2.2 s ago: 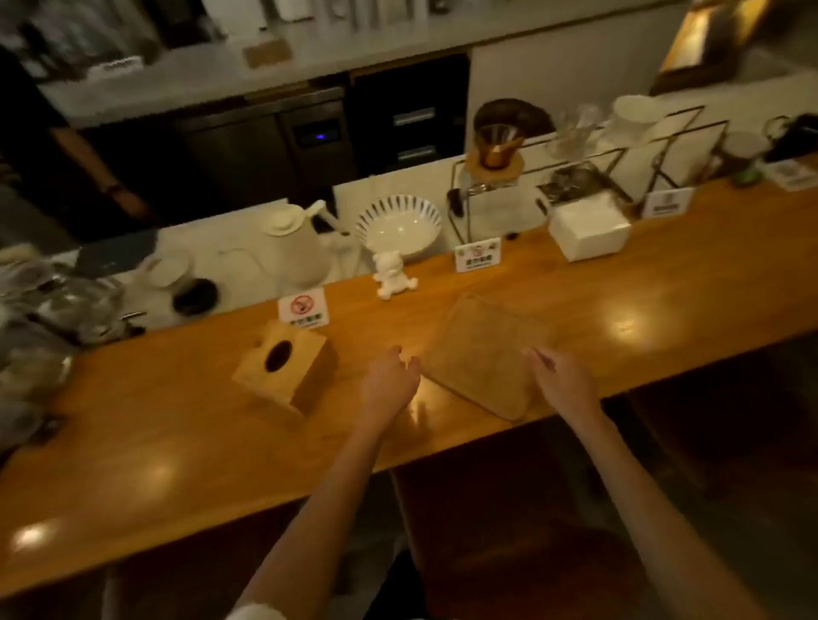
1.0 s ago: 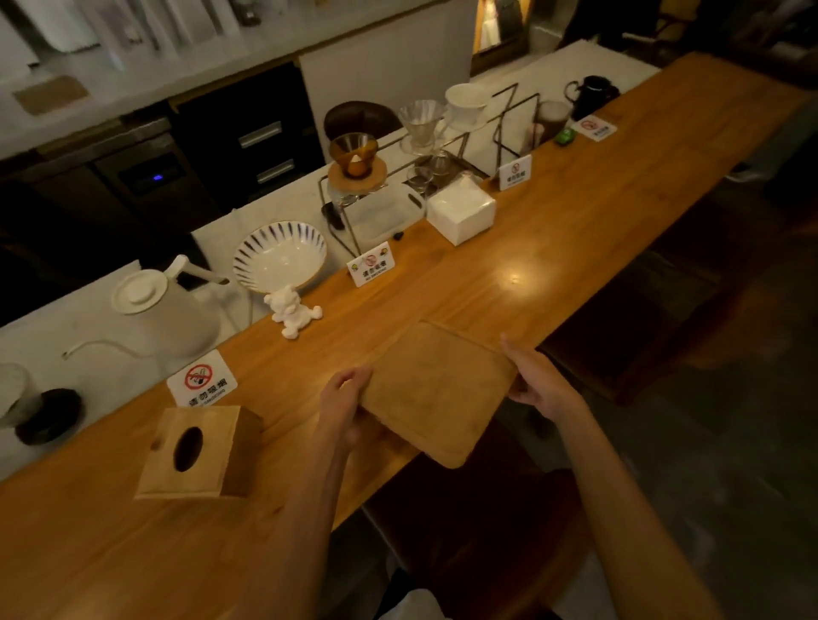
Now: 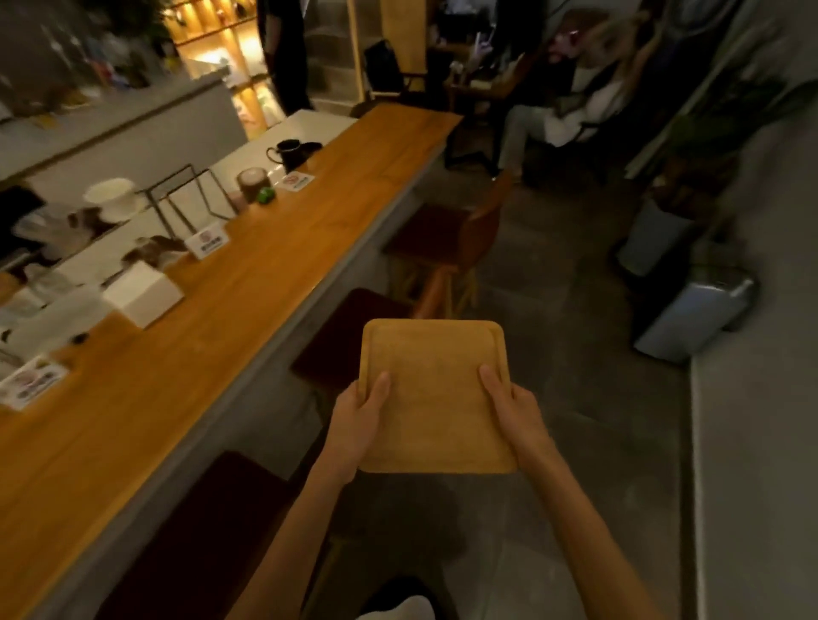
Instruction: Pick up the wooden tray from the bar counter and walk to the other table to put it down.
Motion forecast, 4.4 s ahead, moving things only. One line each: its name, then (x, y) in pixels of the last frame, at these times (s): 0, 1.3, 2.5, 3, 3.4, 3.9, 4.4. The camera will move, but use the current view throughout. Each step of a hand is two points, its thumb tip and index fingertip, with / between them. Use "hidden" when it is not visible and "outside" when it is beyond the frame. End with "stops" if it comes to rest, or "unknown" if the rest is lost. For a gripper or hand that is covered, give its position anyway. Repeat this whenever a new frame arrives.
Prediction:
square wooden tray: (435, 395) (590, 109) (466, 51) (393, 46) (344, 47) (308, 56) (294, 76)
left hand: (389, 372)/(386, 374) (571, 92)/(558, 110) (465, 41)/(460, 50) (400, 32)/(392, 50) (351, 38)/(348, 48) (319, 46)/(324, 52) (307, 67)/(320, 69)
right hand: (484, 366)/(477, 376) (605, 98)/(600, 115) (461, 37)/(459, 48) (388, 33)/(387, 47) (339, 36)/(333, 46) (290, 47)/(282, 54) (274, 74)/(273, 84)

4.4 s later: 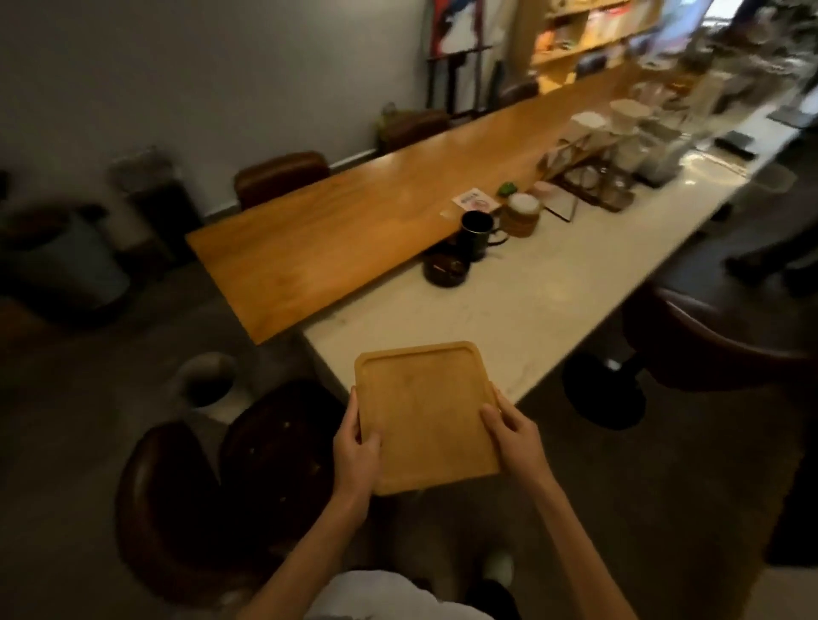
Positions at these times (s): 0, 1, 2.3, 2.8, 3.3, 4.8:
square wooden tray: (427, 417) (387, 375) (371, 361) stops
left hand: (381, 415)/(352, 385) (357, 366)/(327, 362) (333, 356)/(325, 351) (330, 351)/(317, 350) (327, 350)/(308, 343) (370, 386)/(334, 362)
right hand: (484, 406)/(491, 383) (427, 331)/(423, 319) (406, 319)/(400, 312) (405, 322)/(398, 310) (404, 315)/(398, 311) (421, 341)/(407, 327)

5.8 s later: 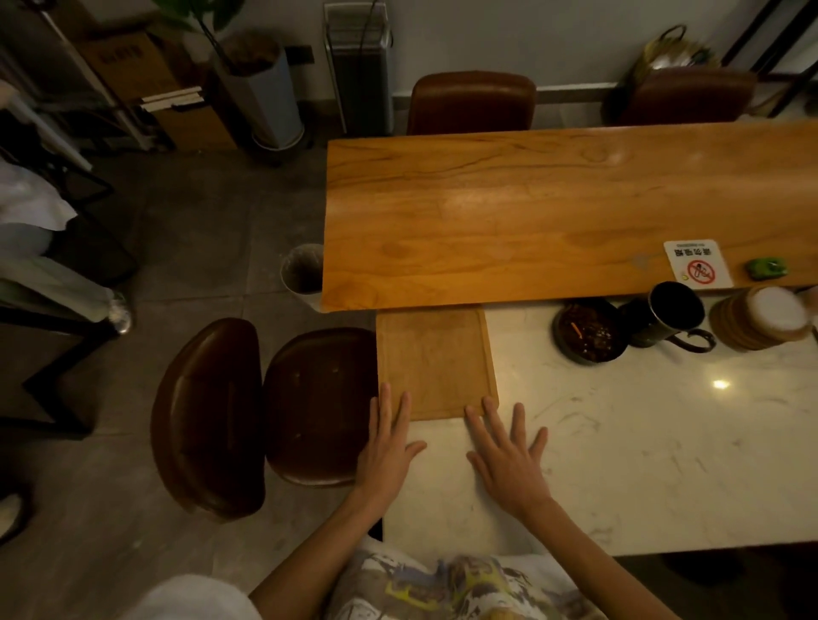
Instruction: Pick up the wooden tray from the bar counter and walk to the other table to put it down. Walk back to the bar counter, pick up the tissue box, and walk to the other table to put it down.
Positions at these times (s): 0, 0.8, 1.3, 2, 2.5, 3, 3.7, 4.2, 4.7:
left hand: (427, 442)/(407, 390) (383, 461)/(376, 461) (152, 493)/(167, 485) outside (22, 27)/(43, 24) outside outside outside outside
right hand: (471, 451)/(476, 408) (465, 471)/(459, 480) (280, 518)/(284, 494) (27, 233)/(27, 226) (94, 44)/(92, 35) outside outside outside outside

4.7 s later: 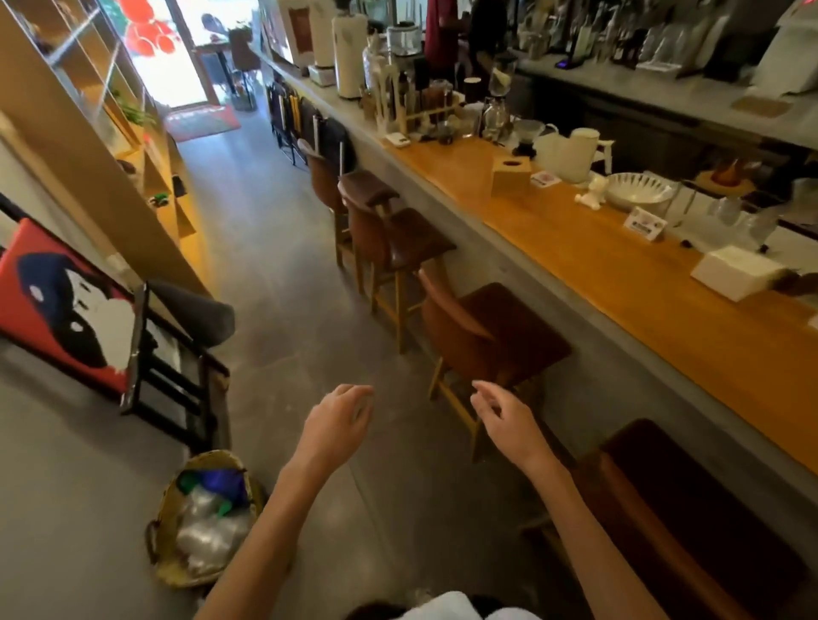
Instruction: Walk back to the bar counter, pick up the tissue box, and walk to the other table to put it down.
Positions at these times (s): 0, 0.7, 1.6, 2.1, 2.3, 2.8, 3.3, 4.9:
wooden tissue box: (510, 175) (510, 175) (510, 175) (512, 173) (513, 172) (515, 169) (512, 204) outside
left hand: (371, 403)/(373, 390) (355, 211)/(362, 215) (496, 141)/(498, 147) unknown
right hand: (474, 395)/(473, 382) (415, 217)/(434, 212) (519, 155)/(540, 171) unknown

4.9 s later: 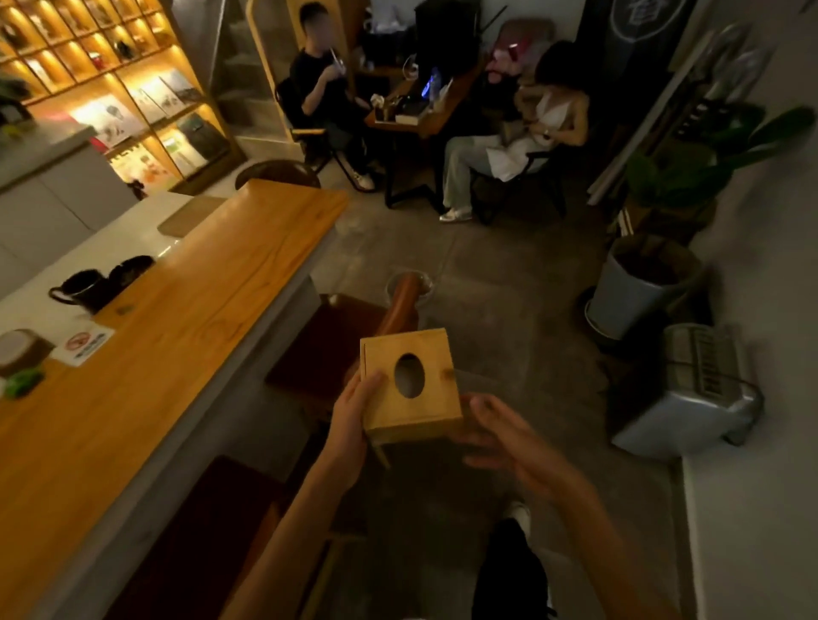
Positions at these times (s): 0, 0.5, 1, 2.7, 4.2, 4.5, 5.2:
wooden tissue box: (410, 385) (469, 215) (440, 116) (201, 82) (126, 149) (143, 183) (138, 182)
left hand: (382, 374)/(385, 365) (451, 194)/(444, 216) (404, 118)/(414, 132) (207, 69)/(210, 88) (144, 156)/(162, 165) (145, 170)/(166, 182) (152, 170)/(164, 182)
right hand: (469, 403)/(458, 398) (501, 170)/(489, 188) (459, 96)/(451, 116) (189, 79)/(190, 94) (90, 119)/(116, 155) (118, 189)/(134, 199) (119, 186)/(137, 197)

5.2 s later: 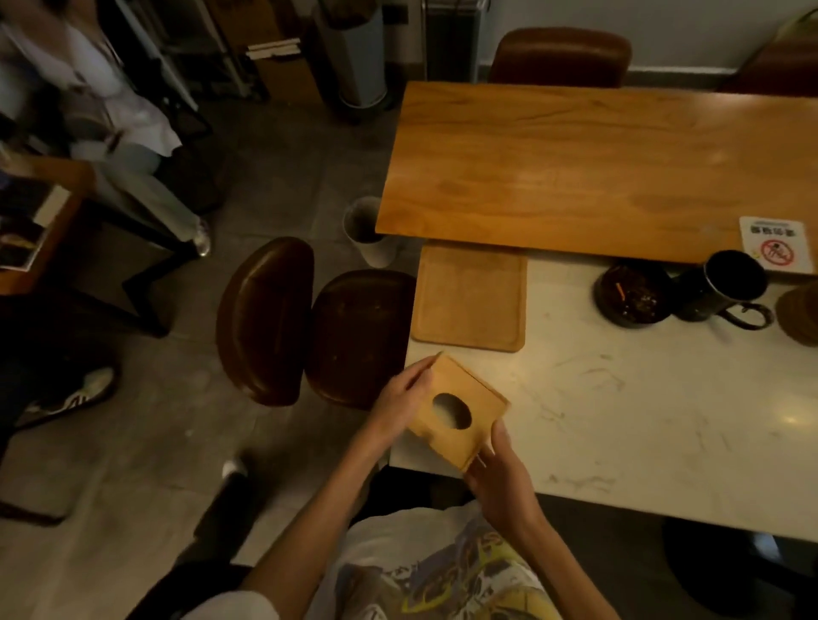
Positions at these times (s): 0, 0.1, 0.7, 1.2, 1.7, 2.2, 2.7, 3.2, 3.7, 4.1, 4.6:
wooden tissue box: (454, 410) (457, 418) (433, 427) (431, 423) (435, 421) (437, 404) stops
left hand: (431, 369)/(437, 356) (452, 372)/(463, 361) (464, 378)/(469, 393) (393, 351)/(403, 341) (418, 465)/(399, 396) (415, 438)/(400, 379) (414, 432)/(397, 377) stops
right hand: (494, 422)/(475, 413) (486, 438)/(470, 426) (438, 451)/(426, 433) (435, 495)/(422, 493) (451, 464)/(471, 418) (456, 450)/(476, 408) (459, 445)/(475, 409) stops

